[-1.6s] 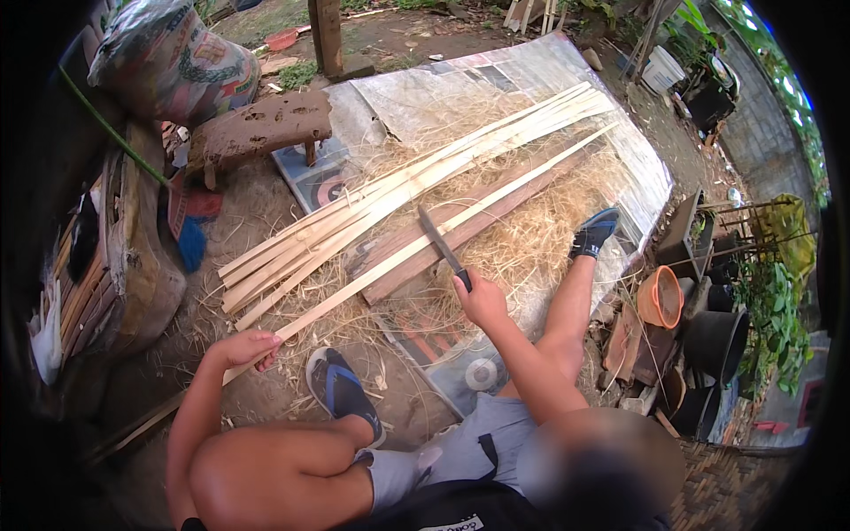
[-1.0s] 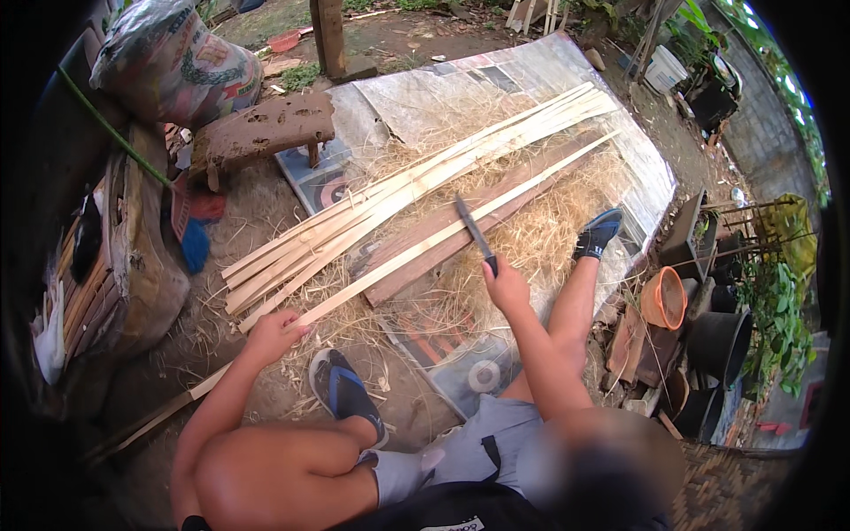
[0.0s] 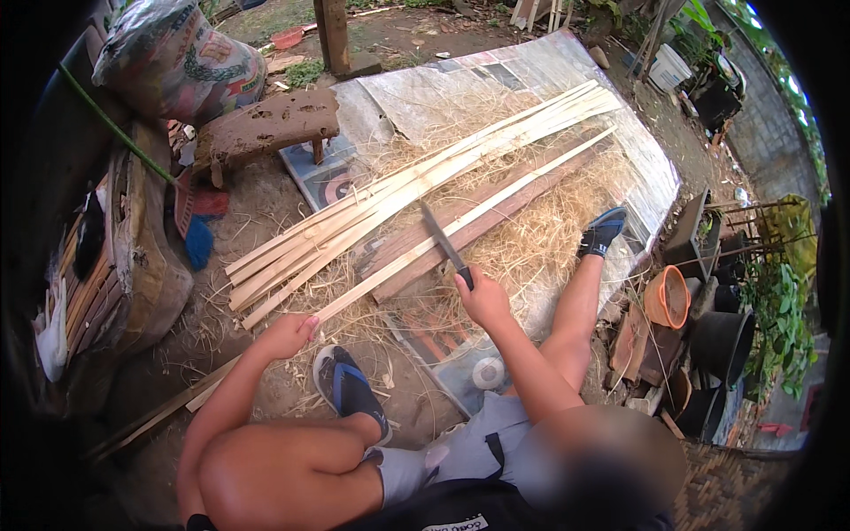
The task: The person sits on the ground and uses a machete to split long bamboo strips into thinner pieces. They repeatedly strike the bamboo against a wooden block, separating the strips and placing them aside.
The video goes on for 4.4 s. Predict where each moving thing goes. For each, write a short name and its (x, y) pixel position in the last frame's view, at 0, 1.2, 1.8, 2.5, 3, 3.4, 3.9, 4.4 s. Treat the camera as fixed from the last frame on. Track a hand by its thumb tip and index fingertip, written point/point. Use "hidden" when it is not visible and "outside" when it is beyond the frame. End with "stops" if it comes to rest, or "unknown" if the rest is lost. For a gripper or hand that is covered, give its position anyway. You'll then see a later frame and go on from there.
black-handled machete: (448, 246) (452, 246) (387, 299) (520, 226) (460, 237) (394, 295) (515, 232) (519, 222)
long thin bamboo strip: (392, 269) (384, 276) (378, 282) (375, 277) (373, 285) (373, 290) (368, 285) (363, 286)
left hand: (314, 320)/(306, 339) (330, 322)/(318, 317) (334, 317)/(328, 332) (306, 324)/(299, 330) (319, 326)/(310, 345) (319, 323)/(315, 345) (294, 331)/(294, 345) (314, 319)/(304, 324)
right hand: (455, 279)/(467, 274) (459, 279)/(471, 274) (420, 319)/(429, 296) (512, 253)/(522, 257) (465, 269)/(478, 265) (435, 308)/(444, 293) (499, 265)/(510, 262) (506, 253)/(517, 255)

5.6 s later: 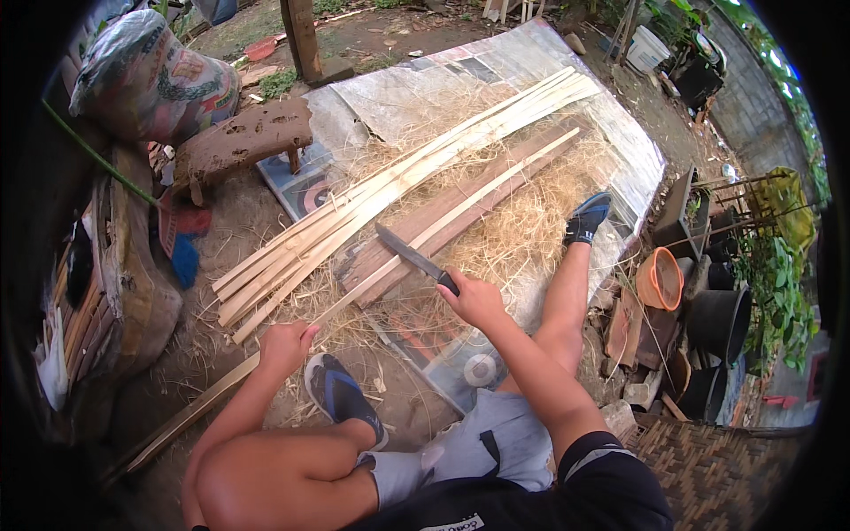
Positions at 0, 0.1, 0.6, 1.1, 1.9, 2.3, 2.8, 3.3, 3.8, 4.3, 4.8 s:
black-handled machete: (417, 259) (380, 297) (357, 320) (461, 227) (417, 253) (399, 289) (434, 253) (452, 236) (407, 276) (386, 293) (391, 281)
long thin bamboo strip: (349, 297) (341, 302) (338, 300) (331, 297) (333, 298) (337, 307) (329, 311) (328, 315) (325, 313) (326, 319) (321, 336)
left hand: (316, 326)/(305, 336) (309, 329)/(299, 338) (313, 327)/(299, 329) (293, 330)/(286, 341) (299, 334)/(294, 349) (296, 334)/(294, 347) (308, 336)/(297, 337) (299, 341)/(297, 364) (275, 348)/(270, 371) (323, 326)/(319, 338) (341, 323)/(329, 339)
right hand: (430, 297)/(441, 280) (414, 320)/(420, 298) (402, 330)/(412, 312) (469, 255)/(481, 255) (431, 296)/(441, 281) (437, 296)/(446, 281) (455, 283)/(465, 269) (452, 276)/(462, 268) (442, 292)/(449, 275) (426, 312)/(433, 294) (418, 312)/(427, 295)

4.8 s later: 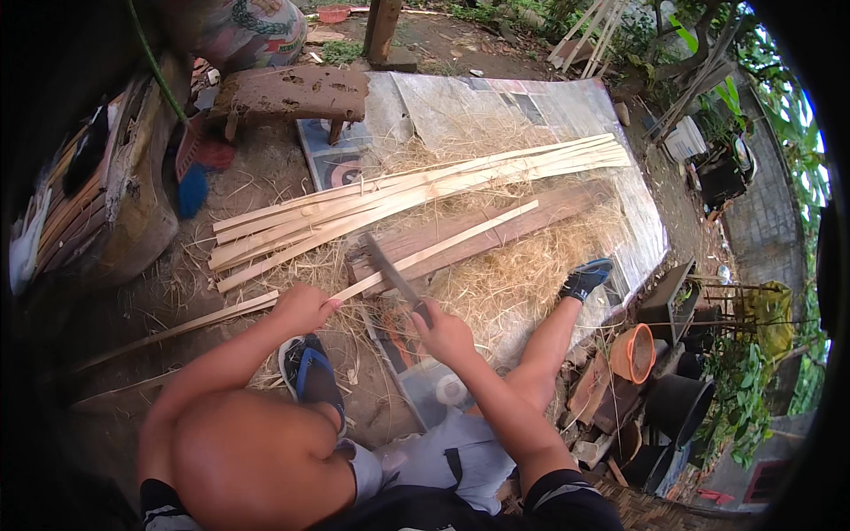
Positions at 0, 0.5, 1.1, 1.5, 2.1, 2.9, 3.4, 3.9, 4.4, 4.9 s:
black-handled machete: (397, 279) (492, 246) (445, 264) (539, 255) (485, 249) (460, 262) (474, 258) (363, 300) (444, 267) (486, 261)
long thin bamboo strip: (312, 311) (300, 312) (299, 295) (289, 298) (280, 307) (271, 309) (255, 312) (278, 319) (272, 321) (269, 315)
left hand: (337, 304)/(318, 316) (307, 312)/(293, 326) (328, 294)/(313, 291) (315, 295)/(302, 298) (280, 301)/(269, 320) (239, 317)/(224, 341) (233, 324)/(226, 342) (332, 298)/(312, 309) (315, 305)/(298, 320) (296, 302)/(280, 329)
right hand: (414, 316)/(426, 303) (486, 278)/(498, 272) (451, 301)/(462, 293) (524, 279)/(534, 280) (483, 279)/(492, 278) (460, 306)/(471, 292) (484, 291)/(494, 283) (391, 331)/(401, 312) (461, 298)/(471, 288) (486, 293)/(493, 290)

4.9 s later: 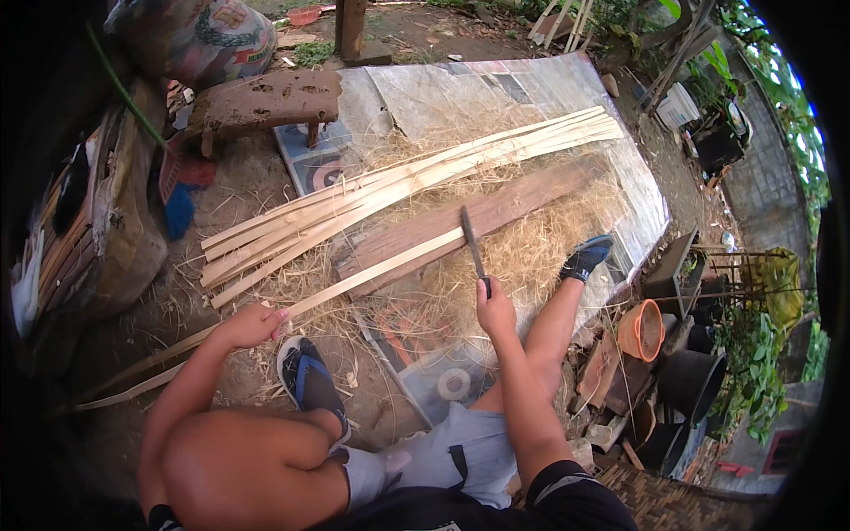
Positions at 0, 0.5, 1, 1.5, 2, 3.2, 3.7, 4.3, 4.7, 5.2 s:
black-handled machete: (475, 251) (472, 251) (419, 267) (409, 268) (350, 308) (450, 258) (478, 262) (476, 260) stops
long thin bamboo strip: (260, 328) (259, 315) (308, 317) (297, 329) (287, 312) (267, 324) (245, 303) (197, 313) (191, 324) (155, 358)
left hand: (285, 313)/(273, 341) (280, 303)/(266, 318) (318, 299)/(309, 314) (300, 323)/(284, 329) (305, 303)/(291, 304) (293, 302)/(285, 330) (238, 294)/(214, 310) (207, 305)/(186, 319) (199, 310)/(182, 325) (152, 344)/(144, 350)
right hand: (478, 283)/(486, 280) (479, 290)/(488, 286) (424, 304)/(438, 299) (425, 304)/(436, 295) (377, 343)/(386, 320) (439, 297)/(452, 289) (477, 292)/(486, 289) (473, 288)/(480, 285) stops

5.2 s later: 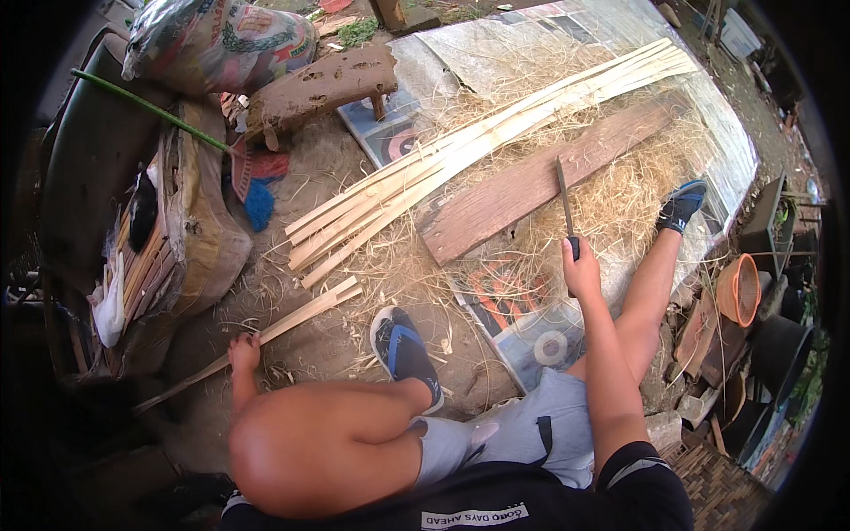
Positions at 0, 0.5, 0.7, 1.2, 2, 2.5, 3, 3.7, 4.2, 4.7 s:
black-handled machete: (567, 208) (569, 209) (573, 212) (565, 211) (536, 241) (491, 243) (470, 252) (439, 273) (507, 226) (473, 244)
long thin bamboo strip: (252, 341) (269, 329) stops
long thin bamboo strip: hidden hidden (501, 132) outside (574, 156) (563, 166) (567, 173) stops
left hand: (250, 329)/(244, 335) (341, 267)/(334, 257) (336, 259)/(327, 246) (320, 180)/(322, 192) (449, 225)/(438, 236) (501, 181)/(486, 170) (570, 185)/(558, 176) (563, 183)/(555, 177) (566, 183)/(558, 179) (569, 172)/(555, 177)
right hand: (565, 242)/(573, 238) (566, 244)/(575, 240) (570, 247)/(580, 242) (556, 248)/(572, 240) (503, 283)/(508, 275) (481, 279)/(484, 266) (485, 313)/(489, 287) (453, 319)/(459, 306) (498, 309)/(499, 296) (481, 318)/(484, 297)

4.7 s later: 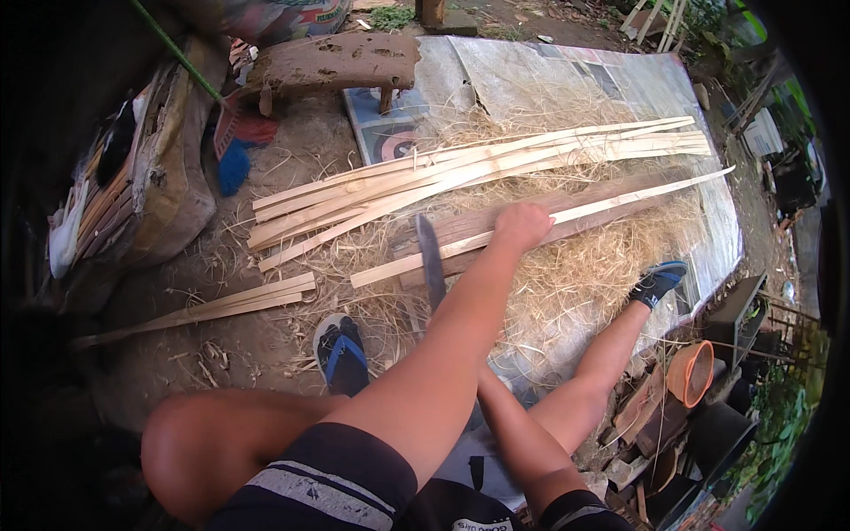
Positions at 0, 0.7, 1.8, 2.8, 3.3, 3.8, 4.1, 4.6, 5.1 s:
black-handled machete: (433, 268) (427, 269) (379, 291) (361, 327) (465, 241) (374, 289) (344, 307) (516, 257) (485, 243)
long thin bamboo strip: (550, 220) (537, 217) (543, 218) (532, 207) (535, 212) (540, 211) (540, 212) (545, 215) (527, 226)
left hand: (553, 219)/(536, 219) (547, 219)/(528, 228) (555, 232)/(528, 229) (548, 208)/(528, 213) (549, 216)/(525, 217) (549, 221)/(529, 219) (540, 220)/(520, 218) (448, 210)/(432, 187) (351, 294)/(343, 294)
right hand: (425, 347)/(432, 324) (415, 343)/(414, 329) (378, 339)/(386, 336) (415, 368)/(414, 334) (408, 330)/(413, 317) (383, 339)/(387, 331) (356, 354)/(362, 338) (525, 308)/(542, 294) (496, 286)/(514, 287)

